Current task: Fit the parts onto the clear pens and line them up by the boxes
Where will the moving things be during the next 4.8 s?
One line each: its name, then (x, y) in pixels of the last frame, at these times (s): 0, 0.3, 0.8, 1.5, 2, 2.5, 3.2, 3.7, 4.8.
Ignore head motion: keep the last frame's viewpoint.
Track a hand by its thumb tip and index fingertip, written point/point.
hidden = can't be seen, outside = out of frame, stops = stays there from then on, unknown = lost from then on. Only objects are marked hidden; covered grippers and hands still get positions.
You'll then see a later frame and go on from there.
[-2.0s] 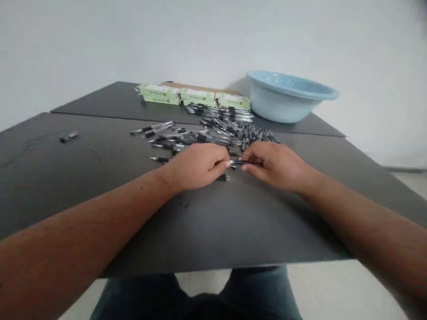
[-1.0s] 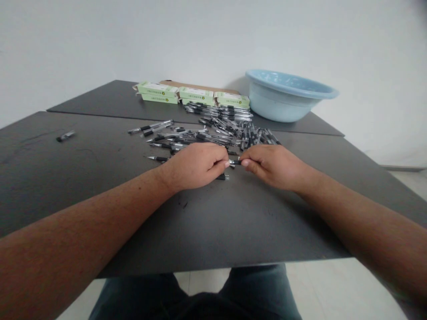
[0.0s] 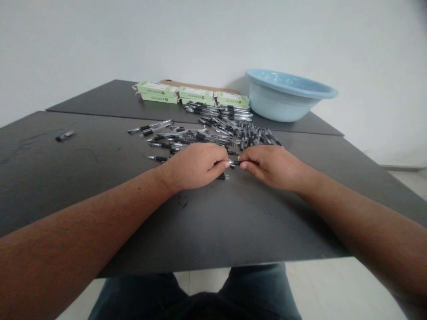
clear pen with black grip and silver tip: (244, 163) (244, 163) (244, 163) (250, 153) (252, 154) (253, 152) (279, 142) (281, 145) (257, 142)
clear pen barrel: hidden hidden hidden (219, 154) (220, 153) (221, 155) (218, 153) (219, 155) (221, 165)
left hand: (227, 163)/(222, 168) (228, 163)/(222, 168) (228, 163)/(221, 168) (216, 154)/(232, 153) (225, 156)/(231, 147) (225, 158)/(231, 151) (222, 157)/(223, 152) (222, 159)/(222, 155) (224, 167)/(226, 166)
right hand: (241, 166)/(240, 166) (242, 165)/(240, 167) (241, 167)/(239, 167) (250, 156)/(248, 156) (252, 155)/(248, 156) (253, 155)/(250, 155) (272, 152)/(274, 152) (273, 156)/(277, 156) (250, 145)/(249, 146)

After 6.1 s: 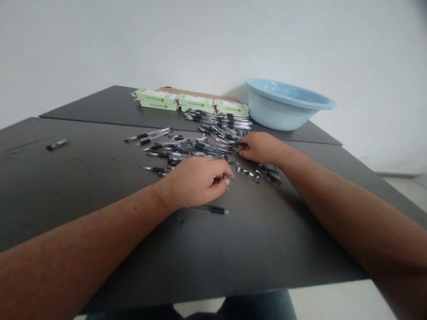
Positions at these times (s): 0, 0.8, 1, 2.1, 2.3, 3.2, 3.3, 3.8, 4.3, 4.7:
clear pen with black grip and silver tip: (246, 146) (248, 149) (249, 144) (223, 129) (223, 129) (217, 129) stops
right hand: (242, 152)/(244, 153) (244, 156)/(245, 156) (242, 151)/(246, 151) (218, 133)/(222, 133) (218, 135)/(221, 134) (219, 137)/(215, 135) (218, 137)/(215, 136) (217, 137)/(217, 137) stops

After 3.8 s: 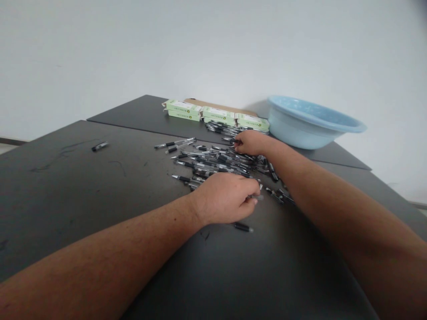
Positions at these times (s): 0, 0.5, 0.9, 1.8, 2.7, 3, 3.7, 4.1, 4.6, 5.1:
clear pen with black grip and silver tip: (238, 142) (234, 142) (235, 144) (295, 171) (345, 173) (295, 151) (233, 140) (231, 141) (231, 141) (241, 129)
right hand: (237, 149)/(237, 149) (235, 149)/(234, 148) (235, 149)/(235, 150) (287, 177)/(290, 179) (335, 181)/(324, 178) (286, 157)/(281, 155) (228, 146)/(232, 147) (226, 148)/(232, 149) (228, 150)/(232, 148) (235, 139)/(238, 141)

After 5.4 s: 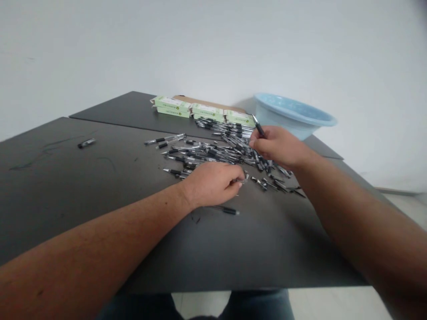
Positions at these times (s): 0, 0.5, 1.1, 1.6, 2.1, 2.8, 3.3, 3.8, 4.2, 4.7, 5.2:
clear pen with black grip and silver tip: (262, 133) (276, 163) (269, 165) (265, 175) (265, 177) (268, 166) (268, 170) (271, 168) (270, 171) (270, 165) (270, 164)
clear pen barrel: (236, 180) (233, 178) (235, 172) (235, 173) (233, 172) (234, 172) (235, 175) (235, 174) stops
black rubber pen grip: hidden (256, 177) (247, 173) (246, 175) (244, 172) (246, 172) (244, 176) (245, 175) stops
left hand: (238, 183)/(239, 181) (238, 181)/(241, 179) (240, 176)/(242, 175) (243, 180)/(243, 179) (240, 178)/(240, 178) (246, 180)/(246, 173) (246, 181)/(242, 179) (249, 178)/(245, 177) (248, 177)/(245, 175) (247, 177)/(247, 174) (246, 176)/(248, 173)
right hand: (249, 144)/(254, 146) (254, 174)/(261, 173) (249, 177)/(248, 175) (251, 174)/(254, 178) (250, 178)/(249, 178) (251, 175)/(250, 174) (250, 179)/(249, 178) (248, 178)/(250, 177) (252, 177)/(251, 177) (252, 177)/(252, 176) (250, 177)/(248, 175)

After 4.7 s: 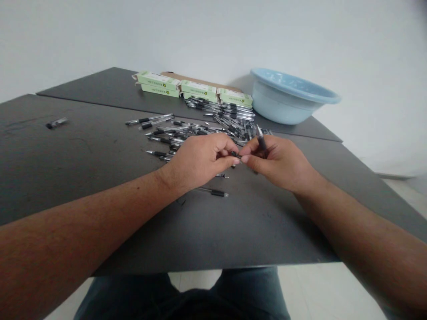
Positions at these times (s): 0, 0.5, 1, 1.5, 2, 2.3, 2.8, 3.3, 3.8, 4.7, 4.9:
clear pen with black grip and silver tip: (263, 146) (262, 144) (262, 145) (261, 146) (259, 151) (261, 152) (260, 152) (257, 151) (257, 150) (258, 155) (258, 156)
clear pen barrel: (224, 154) (224, 153) (225, 152) (235, 154) (237, 154) (237, 152) (238, 156) (237, 155) (234, 154) (237, 149) (237, 150)
left hand: (237, 160)/(237, 156) (235, 158)/(238, 155) (237, 160)/(238, 154) (235, 152)/(239, 152) (235, 152)/(237, 151) (236, 152)/(237, 150) (239, 157)/(238, 157) (236, 152)/(236, 153) (232, 157)/(239, 154) (233, 154)/(229, 150) (233, 154)/(228, 153)
right hand: (242, 160)/(243, 159) (239, 159)/(238, 158) (240, 161)/(238, 162) (244, 157)/(239, 156) (245, 157)/(240, 156) (245, 156)/(239, 156) (239, 159)/(241, 160) (241, 158)/(240, 161) (242, 158)/(245, 169) (241, 159)/(241, 160) (240, 160)/(239, 159)

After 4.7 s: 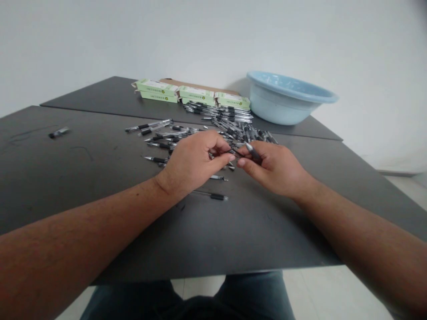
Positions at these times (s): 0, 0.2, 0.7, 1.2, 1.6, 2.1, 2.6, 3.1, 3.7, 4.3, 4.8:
left hand: (232, 157)/(228, 153) (231, 157)/(227, 156) (231, 156)/(231, 154) (231, 157)/(232, 155) (232, 157)/(234, 155) (231, 157)/(231, 156) (231, 157)/(234, 154) (231, 156)/(230, 157) (234, 156)/(233, 160) (236, 166)/(229, 172) (232, 160)/(237, 160)

